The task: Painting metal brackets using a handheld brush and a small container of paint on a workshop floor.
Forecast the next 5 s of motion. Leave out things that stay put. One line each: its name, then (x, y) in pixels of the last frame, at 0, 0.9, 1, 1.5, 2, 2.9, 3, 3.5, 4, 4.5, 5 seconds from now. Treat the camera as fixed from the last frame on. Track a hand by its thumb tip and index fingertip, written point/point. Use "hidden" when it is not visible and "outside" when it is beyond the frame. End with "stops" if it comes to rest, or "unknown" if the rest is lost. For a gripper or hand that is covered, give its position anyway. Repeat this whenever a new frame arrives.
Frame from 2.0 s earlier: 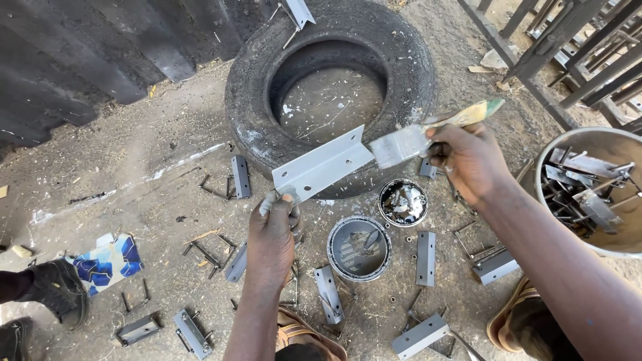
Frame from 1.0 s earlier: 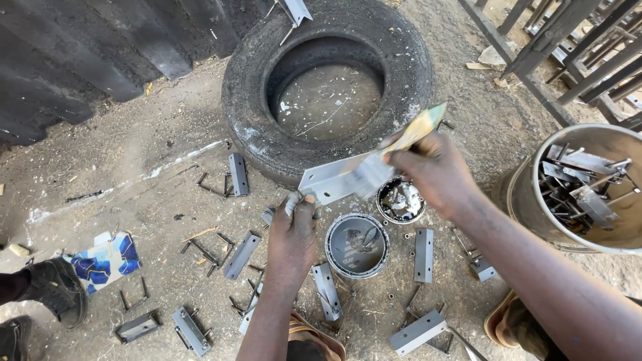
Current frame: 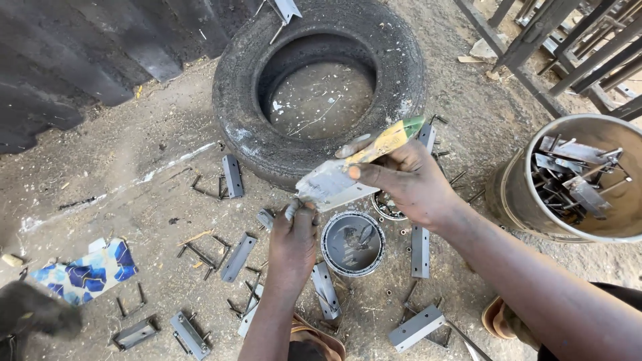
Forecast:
paintbrush with yellow and green handle: (359, 160) (428, 116) (418, 117) (412, 128) (355, 187) (354, 216) (356, 217) (391, 167) (391, 166) (358, 215) (343, 239)
grey metal angle bracket: (323, 189) (315, 170) (312, 167) (283, 165) (314, 217) (356, 236) (357, 238) (359, 216) (362, 209) (348, 235) (400, 199)
left hand: (307, 209)/(316, 218) (282, 204)/(286, 216) (279, 201)/(285, 213) (250, 199)/(257, 210) (315, 230)/(309, 232) (335, 230)/(336, 224) (339, 230)/(338, 223) (304, 211)/(300, 208) (282, 211)/(277, 211) (326, 219)/(319, 233) (332, 237)/(330, 216)
right hand: (353, 175)/(340, 160) (422, 121)/(423, 113) (415, 126)/(414, 113) (409, 135)/(405, 122) (357, 189)/(355, 188) (365, 220)/(358, 220) (366, 220)/(359, 221) (384, 189)/(375, 183) (371, 180)/(388, 180) (354, 224)/(352, 218) (348, 219)/(347, 224)

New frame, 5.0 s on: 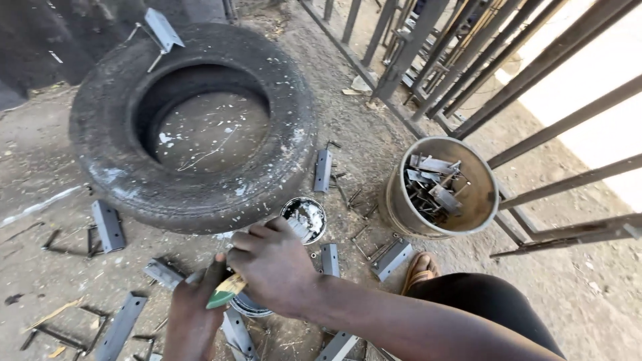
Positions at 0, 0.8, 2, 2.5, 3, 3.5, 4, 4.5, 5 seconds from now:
paintbrush with yellow and green handle: (237, 283) (201, 308) (315, 188) (332, 174) (315, 175) (316, 176) (312, 187) (289, 191) (297, 207)
grey metal angle bracket: (296, 229) outside (199, 213) (269, 211) (257, 218) (255, 218) (251, 220) (269, 232) (283, 270)
square steel U-bolt: hidden hidden (263, 178) (284, 192) (269, 201) (266, 201) (263, 213) (264, 225) (274, 275)
left hand: (230, 280)/(227, 257) outside (167, 248)/(165, 265) (239, 226)/(232, 225) (223, 223)/(225, 236) (219, 226)/(222, 242) (222, 222)/(203, 250) (243, 236)/(241, 238) (256, 274)/(260, 273)
right hand: (240, 260)/(240, 265) (186, 319)/(197, 321) (294, 209)/(297, 194) (310, 188)/(307, 193) (292, 191)/(298, 199) (291, 191)/(294, 197) (287, 203)/(292, 208) (278, 212)/(276, 169) (291, 221)/(288, 209)

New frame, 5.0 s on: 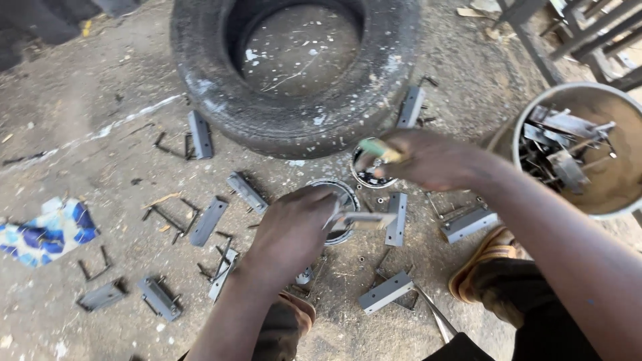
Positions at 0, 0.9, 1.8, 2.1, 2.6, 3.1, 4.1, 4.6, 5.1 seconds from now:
paintbrush with yellow and green handle: (386, 153) (364, 164) (352, 170) (357, 165) (373, 140) (344, 193) (332, 190) (364, 174) (361, 173)
grey metal angle bracket: (356, 218) (338, 199) (333, 198) (340, 200) (312, 187) (217, 177) (211, 167) (254, 162) (256, 164)
square steel U-bolt: (346, 221) hidden (334, 183) (338, 183) (310, 171) (210, 163) (204, 155) (250, 146) (261, 155)
left hand: (328, 215)/(331, 215) (337, 239)/(356, 223) (349, 228)/(316, 182) (361, 223)/(321, 168) (335, 207)/(290, 142) (244, 186)/(178, 145) (247, 176)/(163, 144) (289, 169)/(214, 137) (296, 170)/(225, 137)
right hand: (377, 168)/(374, 154) (339, 192)/(357, 157) (337, 230)/(341, 139) (331, 227)/(334, 138) (339, 175)/(348, 148) (337, 197)/(353, 204) (328, 190)/(340, 204) (359, 176)/(354, 166) (347, 178)/(349, 169)

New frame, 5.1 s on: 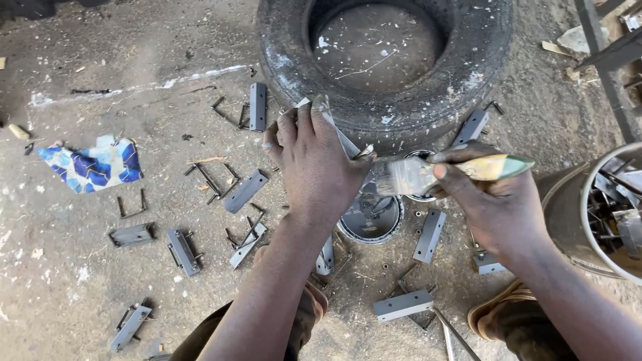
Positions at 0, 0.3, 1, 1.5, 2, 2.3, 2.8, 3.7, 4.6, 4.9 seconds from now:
paintbrush with yellow and green handle: (449, 172) (441, 173) (438, 167) (451, 158) (519, 121) (504, 140) (547, 155) (512, 166) (442, 160) (485, 134)
grey metal angle bracket: (339, 140) (339, 141) (342, 140) (337, 138) (338, 134) (331, 130) (342, 118) (330, 129) (327, 129) (346, 117)
square steel U-bolt: (346, 133) (344, 134) (343, 126) (337, 125) (321, 107) (322, 103) (324, 95) (317, 105) (330, 116) (343, 110)
left hand: (374, 156)/(318, 107) (376, 158)/(315, 106) (377, 155)/(320, 125) (366, 152)/(304, 121) (344, 125)/(293, 85) (317, 125)/(294, 73) (324, 120)/(302, 68) (350, 130)/(286, 74) (361, 145)/(301, 87) (366, 147)/(313, 73)
right hand: (434, 174)/(435, 166) (428, 177)/(425, 169) (432, 174)/(431, 164) (439, 164)/(440, 152) (526, 123)/(514, 107) (511, 152)/(502, 128) (539, 174)/(522, 149) (488, 182)/(481, 160) (444, 166)/(448, 146) (482, 136)/(475, 127)

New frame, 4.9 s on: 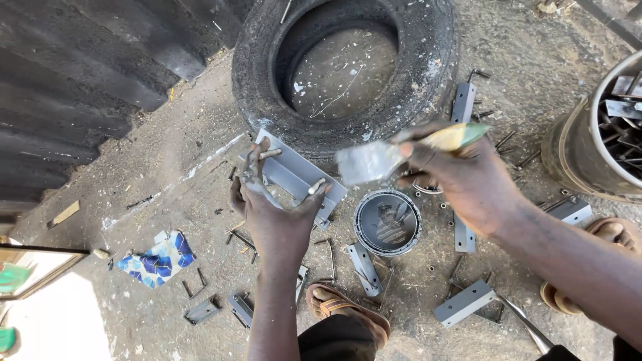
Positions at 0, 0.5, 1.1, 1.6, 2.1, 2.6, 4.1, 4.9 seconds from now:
paintbrush with yellow and green handle: (409, 149) (438, 120) (426, 130) (396, 174) (401, 165) (421, 146) (386, 208) (418, 182)
grey metal angle bracket: (298, 174) (286, 196) (309, 196) (337, 192) (347, 196) (353, 196) (352, 204) (378, 198)
square steel U-bolt: (293, 170) (269, 179) (311, 193) (343, 200) (352, 208) (356, 207) (343, 192) (346, 202)
left hand: (327, 190)/(255, 154) (265, 197)/(240, 163) (338, 226)/(306, 175) (365, 228)/(326, 167) (373, 233)/(341, 168) (379, 234)/(336, 168) (376, 215)/(320, 171) (336, 211)/(332, 187)
right hand: (406, 153)/(399, 146) (440, 119)/(427, 109) (422, 136)/(415, 124) (388, 177)/(383, 173) (395, 182)/(388, 170) (408, 142)/(416, 149) (373, 227)/(365, 208) (428, 189)/(383, 173)

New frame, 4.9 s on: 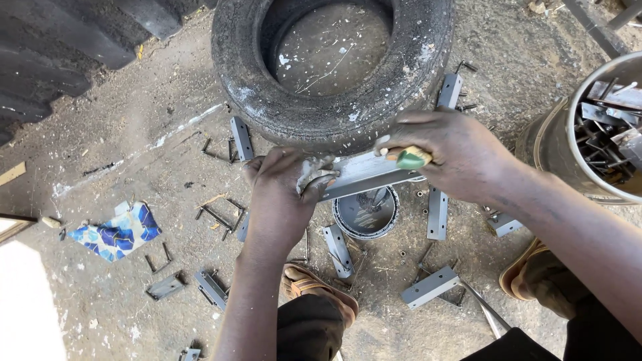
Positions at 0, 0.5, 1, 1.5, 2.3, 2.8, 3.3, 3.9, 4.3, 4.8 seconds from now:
paintbrush with yellow and green handle: (411, 158) (441, 121) (417, 138) (386, 156) (387, 173) (422, 124) (426, 124) (439, 117) (457, 116) (381, 159)
grey metal angle bracket: (369, 172) (350, 170) (339, 180) (354, 178) (351, 174) (358, 175) (363, 170) (364, 173) (338, 171) (264, 201)
square steel U-bolt: (336, 174) (342, 165) (337, 165) (354, 165) (340, 159) (357, 159) (364, 158) (364, 164) (332, 162) (249, 177)
left hand: (325, 183)/(323, 157) (316, 184)/(318, 183) (339, 181)/(320, 190) (345, 192)/(341, 183) (341, 189)/(335, 179) (351, 192)/(347, 177) (348, 190)/(344, 179) (347, 189)/(343, 186) (318, 178)/(315, 168) (249, 189)/(244, 187)
right hand: (420, 167)/(377, 147) (408, 121)/(407, 121) (410, 143)/(398, 136) (379, 156)/(383, 153) (368, 181)/(374, 182) (405, 133)/(409, 133) (419, 121)/(422, 124) (430, 121)/(433, 123) (441, 112)/(448, 127) (363, 167)/(366, 169)

